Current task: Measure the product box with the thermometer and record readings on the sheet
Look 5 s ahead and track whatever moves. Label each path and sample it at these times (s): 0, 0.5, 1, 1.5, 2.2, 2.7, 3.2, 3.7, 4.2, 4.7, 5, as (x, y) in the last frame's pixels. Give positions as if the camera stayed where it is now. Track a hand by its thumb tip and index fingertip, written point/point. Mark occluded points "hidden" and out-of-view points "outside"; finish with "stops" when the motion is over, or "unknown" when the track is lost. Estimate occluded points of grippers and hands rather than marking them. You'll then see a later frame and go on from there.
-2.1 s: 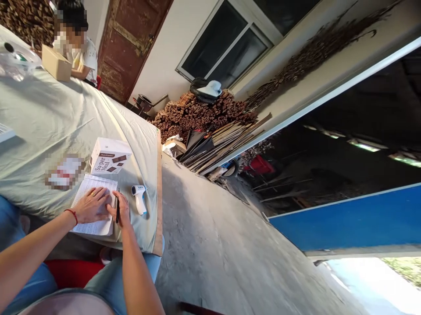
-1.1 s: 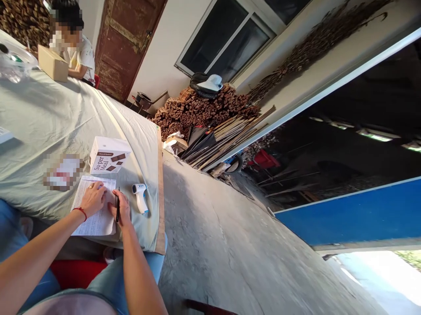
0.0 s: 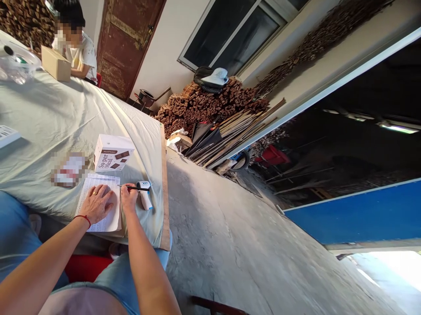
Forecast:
black pen: (132, 188) (130, 191) (128, 190) (128, 191) (129, 191) (128, 191) (130, 192) (130, 191) (127, 195) (120, 197) (120, 197)
left hand: (108, 203)/(112, 195) (107, 203)/(110, 194) (107, 203)/(111, 194) (107, 203)/(111, 194) (108, 203)/(111, 195) (108, 203)/(112, 195) (109, 203)/(112, 195) (108, 203)/(111, 195) (108, 203)/(111, 195) (101, 179)/(94, 171) (105, 164)/(96, 150)
right hand: (123, 186)/(122, 186) (117, 187)/(117, 189) (115, 187)/(116, 191) (115, 187)/(116, 191) (117, 187)/(117, 191) (117, 187)/(117, 190) (119, 187)/(118, 191) (118, 188)/(118, 191) (125, 187)/(123, 183) (133, 191)/(131, 182) (138, 193)/(143, 188)

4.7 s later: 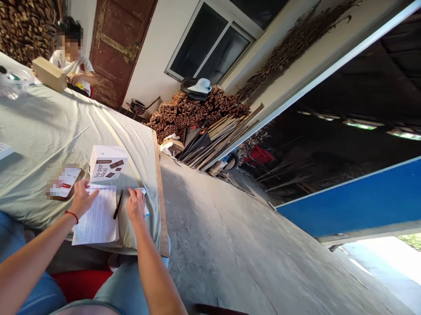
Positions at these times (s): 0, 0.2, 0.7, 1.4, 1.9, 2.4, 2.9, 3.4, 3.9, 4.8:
white infrared thermometer: (144, 199) (139, 195) (124, 187) (116, 193) (119, 195) (127, 197) (131, 197) (144, 198) (144, 198) (126, 191)
left hand: (98, 189)/(91, 181) (102, 174)/(92, 160) (99, 163)/(97, 164) (96, 180)/(92, 172) stops
right hand: (130, 200)/(128, 191) (135, 201)/(140, 196) (118, 190)/(113, 194) (103, 194)/(104, 205) (106, 195)/(105, 203) (111, 196)/(111, 204) (114, 196)/(113, 203) (123, 199)/(120, 205) (123, 198)/(119, 199) (105, 181)/(106, 194)

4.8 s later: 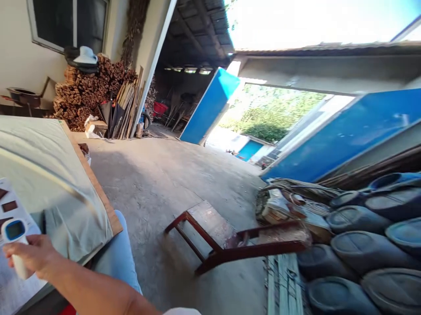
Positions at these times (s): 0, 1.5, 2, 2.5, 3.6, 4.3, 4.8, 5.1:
white Super Meal product box: hidden hidden hidden outside outside outside (5, 199) (8, 190)
white infrared thermometer: (16, 240) hidden hidden (34, 239) (34, 247) (77, 219) stops
black pen: hidden hidden hidden hidden hidden (49, 235) (62, 227) (69, 225)

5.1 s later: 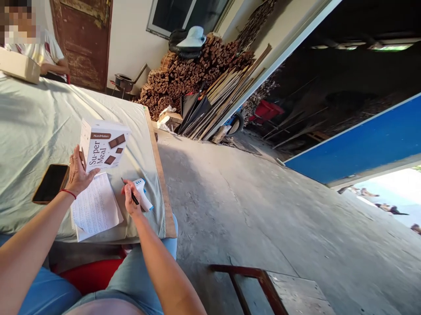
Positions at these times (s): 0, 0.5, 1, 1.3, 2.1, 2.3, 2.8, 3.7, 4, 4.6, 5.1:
white Super Meal product box: (104, 146) (92, 153) (96, 154) stops
black pen: (132, 194) (115, 208) (115, 205) (125, 205) (129, 193) (126, 194) stops
printed paper record sheet: (96, 207) (96, 207) (94, 207) (91, 212) stops
left hand: (101, 169)/(77, 146) (91, 172)/(74, 155) (95, 184)/(93, 178) (98, 187)/(101, 179) (104, 199)/(102, 189) (106, 199)/(106, 190) stops
right hand: (124, 186)/(119, 185) (108, 209)/(107, 197) (108, 207)/(107, 194) (119, 197)/(117, 188) (114, 192)/(114, 192) (113, 194)/(112, 194) stops

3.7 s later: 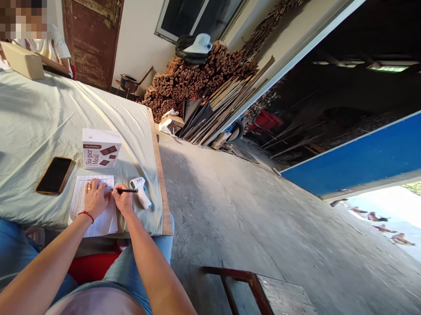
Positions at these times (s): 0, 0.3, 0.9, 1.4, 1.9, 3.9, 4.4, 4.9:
white Super Meal product box: (101, 149) (101, 149) (101, 149) (101, 149) (101, 149) (94, 160) (94, 158) (96, 162)
white infrared thermometer: (141, 191) (141, 191) (141, 191) (141, 191) (141, 191) (104, 184) (106, 184) (121, 183)
left hand: (107, 193)/(108, 188) (107, 193)/(108, 188) (107, 193)/(108, 188) (107, 193)/(107, 188) (107, 193)/(107, 188) (86, 167)/(85, 166) (93, 177)/(86, 167) (92, 177)/(87, 165)
right hand: (114, 189)/(113, 191) (115, 189)/(114, 190) (115, 188)/(114, 190) (115, 190)/(115, 191) (116, 189)/(115, 191) (96, 184)/(100, 195) (98, 184)/(101, 194) (114, 186)/(116, 189)

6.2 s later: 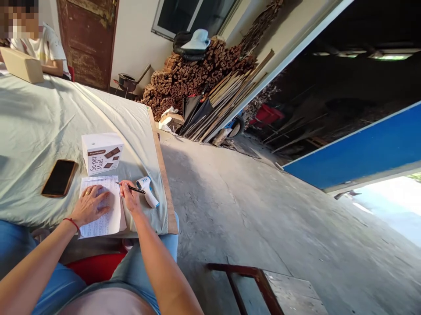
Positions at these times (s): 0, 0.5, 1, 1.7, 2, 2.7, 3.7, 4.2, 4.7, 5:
white infrared thermometer: (147, 190) (147, 190) (147, 190) (147, 190) (147, 190) (147, 190) (147, 190) (147, 190) (144, 185) (128, 184)
black pen: (129, 190) (127, 192) (124, 193) (125, 192) (125, 192) (126, 193) (126, 194) (125, 199) stops
left hand: (107, 206)/(108, 194) (107, 206)/(108, 194) (107, 207)/(109, 194) (107, 206)/(109, 194) (108, 206)/(109, 194) (108, 206)/(109, 194) (108, 206)/(109, 194) (94, 177)/(82, 165) (96, 169)/(88, 159) (94, 171)/(93, 172)

